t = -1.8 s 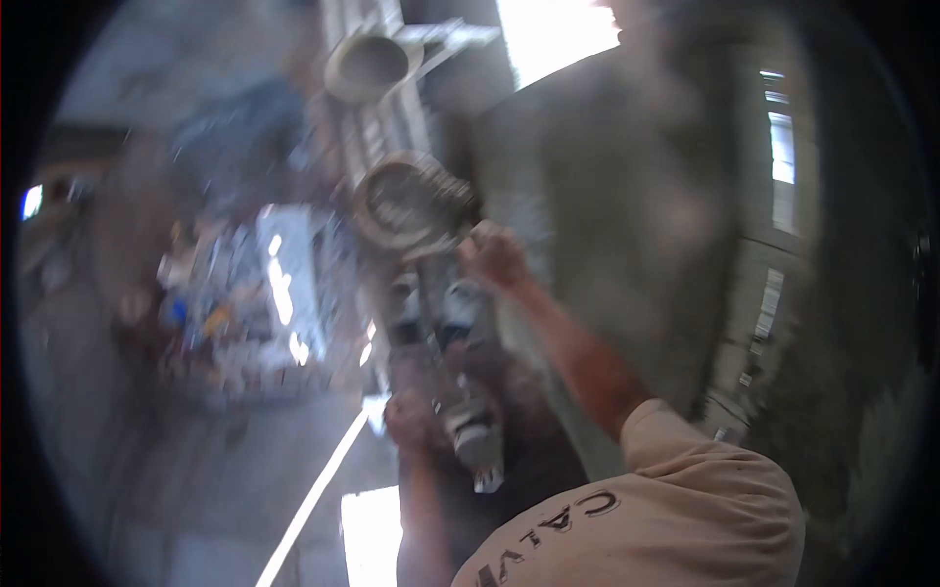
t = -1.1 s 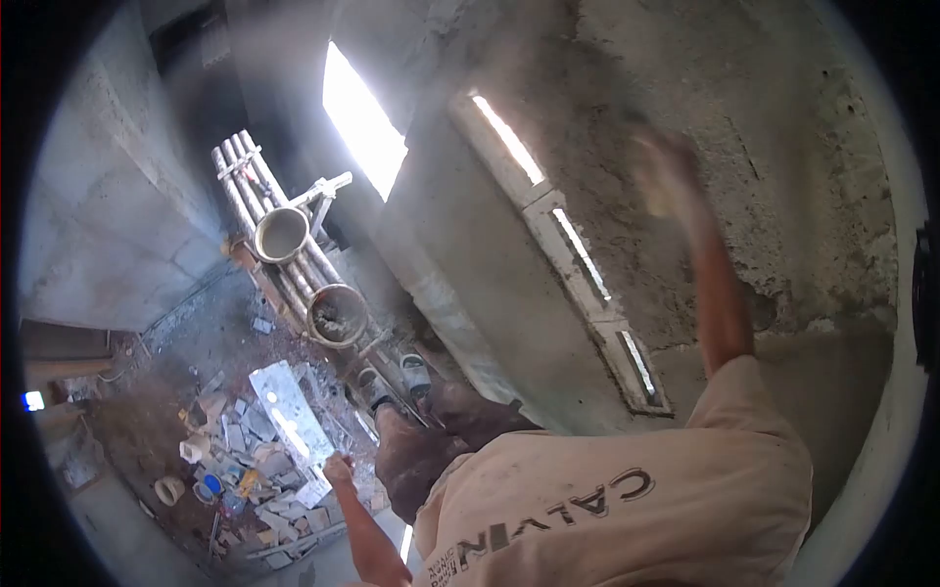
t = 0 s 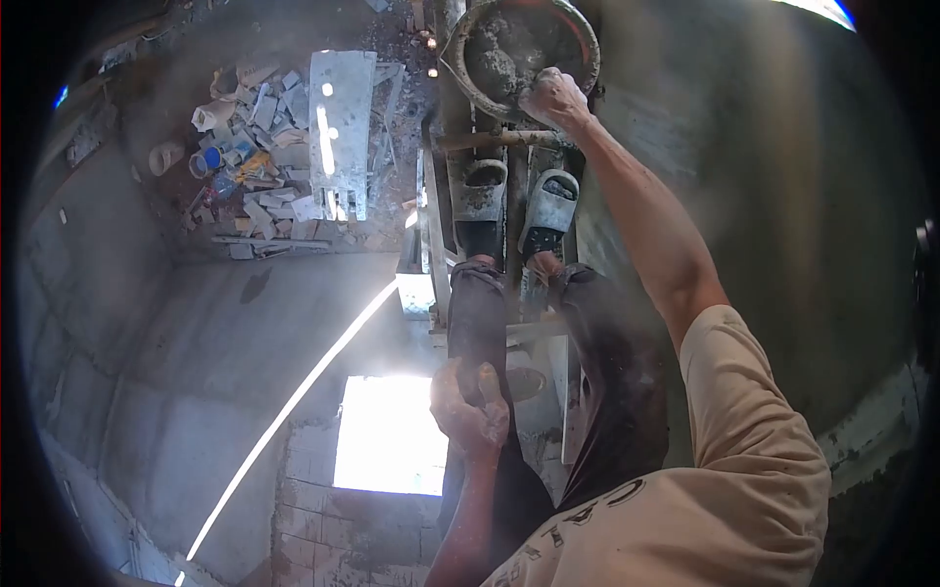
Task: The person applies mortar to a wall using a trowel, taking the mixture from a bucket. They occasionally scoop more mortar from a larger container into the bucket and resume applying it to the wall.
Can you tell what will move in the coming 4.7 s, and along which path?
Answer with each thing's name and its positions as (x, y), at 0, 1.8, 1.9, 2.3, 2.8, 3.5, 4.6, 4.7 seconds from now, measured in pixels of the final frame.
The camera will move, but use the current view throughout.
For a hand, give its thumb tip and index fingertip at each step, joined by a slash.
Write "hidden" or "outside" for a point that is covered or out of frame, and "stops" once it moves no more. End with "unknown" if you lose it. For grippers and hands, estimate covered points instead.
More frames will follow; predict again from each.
metal trowel with wooden handle: (524, 85) hidden (824, 431) (584, 60) (515, 71) hidden hidden hidden
left hand: (484, 367)/(453, 360) (398, 404)/(396, 397) (400, 451)/(415, 443) (424, 442)/(432, 445) (436, 447)/(445, 449) (417, 425)/(422, 423) (381, 446)/(388, 442) (375, 457)/(382, 451)

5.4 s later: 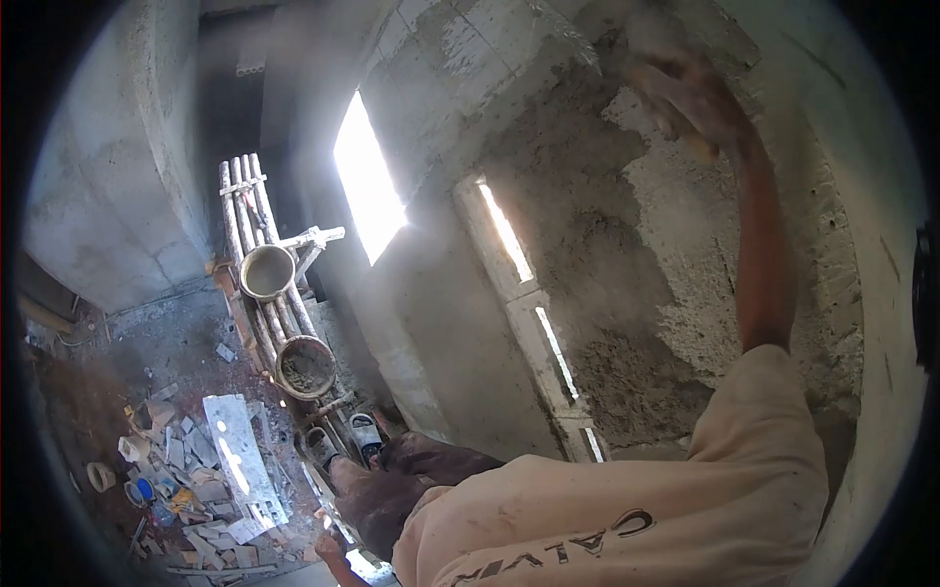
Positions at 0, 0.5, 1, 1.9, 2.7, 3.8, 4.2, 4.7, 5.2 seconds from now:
metal trowel with wooden handle: (632, 70) (457, 294) (309, 366) (315, 371) (589, 233) (310, 368) (303, 375) (317, 367) (393, 252)
left hand: (323, 527)/(326, 528) (344, 531)/(342, 535) (332, 483)/(321, 490) (327, 473)/(320, 481) (285, 485)/(291, 489) (331, 486)/(320, 493) (332, 480)/(323, 488) (334, 480)/(326, 487) (310, 482)/(313, 482)
right hand: (639, 78)/(633, 83) (471, 293)/(476, 289) (315, 363)/(317, 363) (322, 380)/(327, 380) (599, 232)/(575, 223) (314, 367)/(316, 362) (306, 379)/(313, 376) (328, 383)/(332, 383) (421, 279)/(428, 257)

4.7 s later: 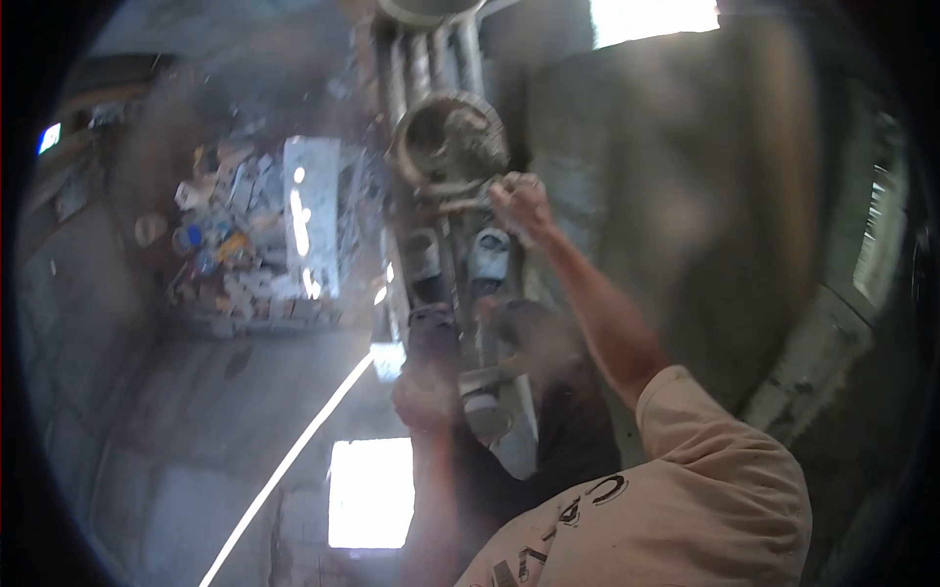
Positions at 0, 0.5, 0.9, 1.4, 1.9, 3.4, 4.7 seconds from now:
metal trowel with wooden handle: (480, 158) hidden hidden hidden hidden (459, 152) (559, 107)
left hand: (433, 371)/(414, 373) (394, 377)/(398, 372) (353, 372)/(356, 372) (357, 421)/(363, 425) (350, 423)/(356, 426) (427, 377)/(410, 373) (412, 369)/(403, 365)

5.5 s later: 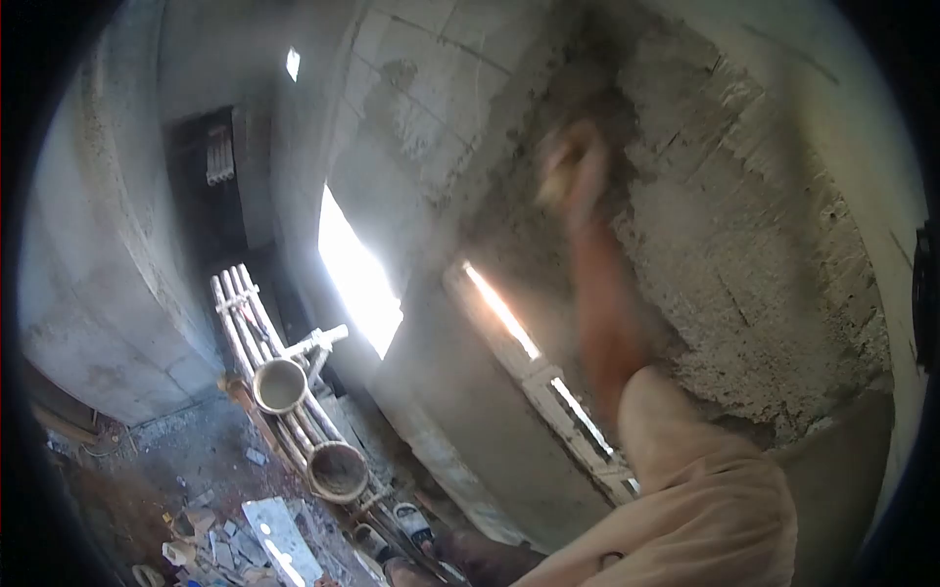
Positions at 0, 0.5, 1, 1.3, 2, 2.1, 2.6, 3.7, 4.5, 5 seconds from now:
metal trowel with wooden handle: (561, 147) (399, 531) (340, 477) (340, 475) (356, 375) (392, 376) (453, 479) (526, 522) (495, 523) (510, 559)
left hand: (326, 575)/(324, 571) outside (383, 570)/(377, 581) (376, 568)/(372, 578) (358, 573)/(355, 578) (345, 569)/(345, 573) outside outside (293, 505)/(286, 503) (528, 313)/(509, 250)
right hand: (585, 130)/(567, 144) (409, 526)/(415, 524) (344, 480)/(346, 477) (354, 487)/(359, 484) (395, 416)/(401, 376) (457, 415)/(457, 360) (469, 476)/(468, 480) (528, 527)/(536, 528) (507, 534)/(510, 538) (503, 570)/(507, 568)

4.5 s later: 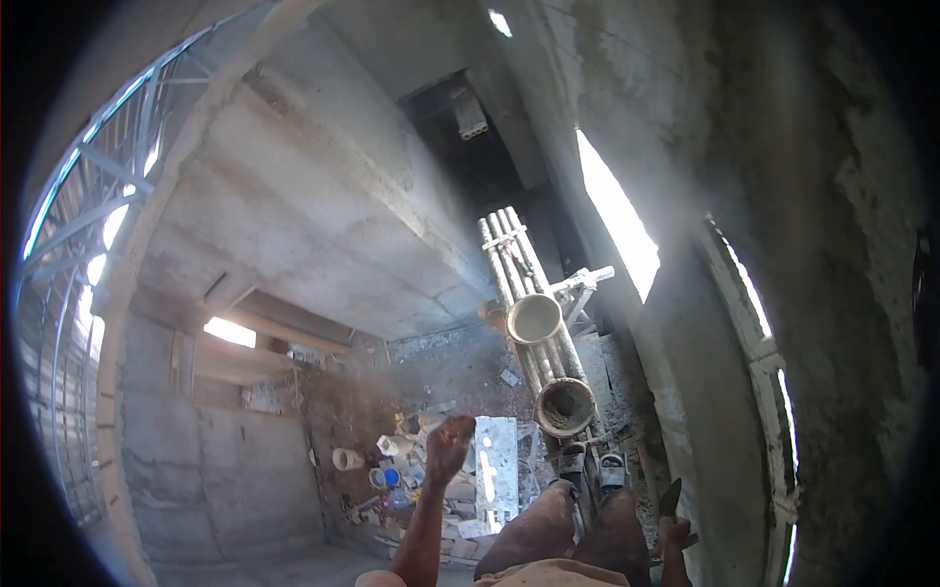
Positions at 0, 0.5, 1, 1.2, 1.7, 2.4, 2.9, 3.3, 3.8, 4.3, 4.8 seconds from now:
metal trowel with wooden handle: (670, 505) (658, 546) (653, 538) (657, 534) (664, 527) (669, 527) (659, 537) (656, 540) (671, 491) (580, 427) (612, 432)
left hand: (473, 425)/(471, 421) (446, 321)/(455, 240) unknown
right hand: (671, 520)/(671, 526) (643, 555)/(649, 554) (643, 547)/(644, 555) (651, 543)/(651, 550) (651, 543)/(658, 545) (667, 552)/(673, 557) (651, 545)/(654, 553) (647, 551)/(648, 557) (659, 512)/(661, 515) (592, 446)/(591, 441) (612, 454)/(615, 451)

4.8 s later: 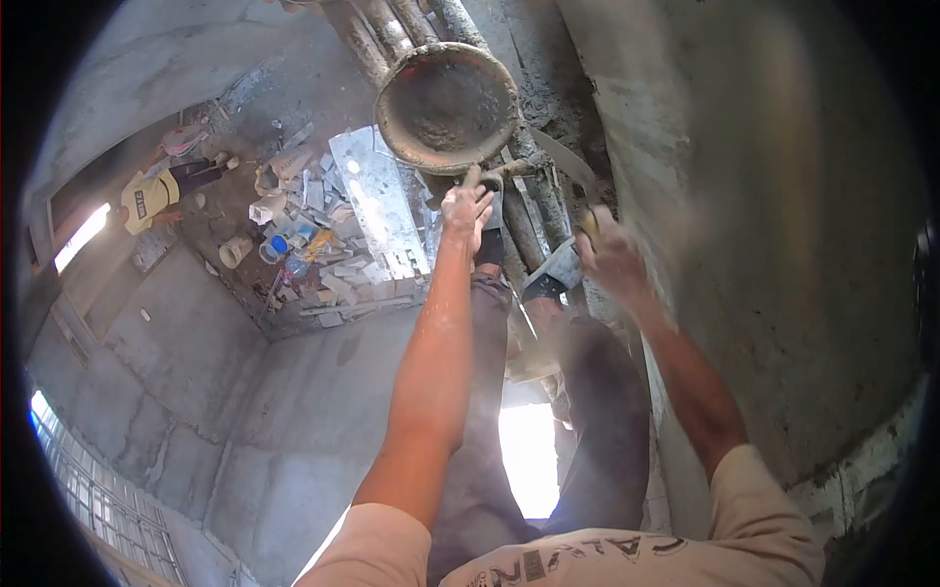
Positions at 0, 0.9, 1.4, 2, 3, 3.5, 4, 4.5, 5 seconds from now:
metal trowel with wooden handle: (579, 176) (662, 342) outside outside hidden hidden hidden hidden outside
dark mortar-filled bucket: (448, 107) (517, 179) (689, 581) outside outside (366, 566) (345, 541) (376, 556) hidden
left hand: (477, 168)/(475, 176) (479, 239)/(470, 216) (607, 581)/(614, 540) outside outside (368, 553)/(354, 527) (357, 520)/(354, 502) (370, 540)/(348, 516) unknown
right hand: (585, 235)/(591, 227) (654, 383)/(659, 373) outside outside/(703, 584) unknown

